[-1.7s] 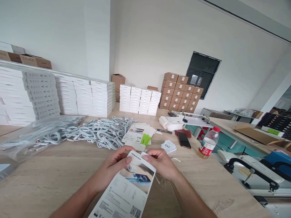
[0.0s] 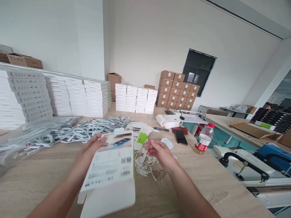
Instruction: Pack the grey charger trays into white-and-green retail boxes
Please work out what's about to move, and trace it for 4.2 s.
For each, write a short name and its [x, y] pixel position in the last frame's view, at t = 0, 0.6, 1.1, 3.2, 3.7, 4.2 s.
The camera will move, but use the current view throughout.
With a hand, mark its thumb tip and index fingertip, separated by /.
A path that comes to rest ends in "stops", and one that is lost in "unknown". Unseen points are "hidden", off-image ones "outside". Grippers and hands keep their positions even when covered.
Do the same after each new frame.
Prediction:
white-and-green retail box: [110, 165] [118, 154] [120, 150] hidden hidden hidden
grey charger tray: hidden hidden hidden outside outside [124, 134]
right hand: [150, 140]/[145, 144] [164, 143]/[161, 148] [166, 135]/[163, 136] outside outside [124, 151]/[133, 124]

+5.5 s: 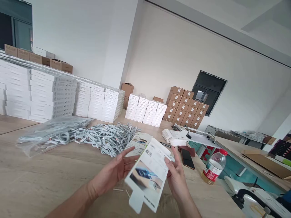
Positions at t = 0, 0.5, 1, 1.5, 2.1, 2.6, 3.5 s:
white-and-green retail box: [149, 171] [140, 188] [132, 194] [134, 197] [136, 197] [136, 197] [128, 193]
left hand: [127, 155]/[137, 150] [137, 164]/[137, 153] [136, 168]/[140, 162] [138, 177]/[142, 169] [138, 176]/[143, 164] [138, 176]/[142, 164] [133, 165]/[136, 159]
right hand: [167, 158]/[172, 148] [157, 162]/[154, 162] [153, 167]/[151, 165] [152, 171]/[150, 171] [148, 175]/[149, 176] [148, 174]/[148, 177] [157, 172]/[147, 166]

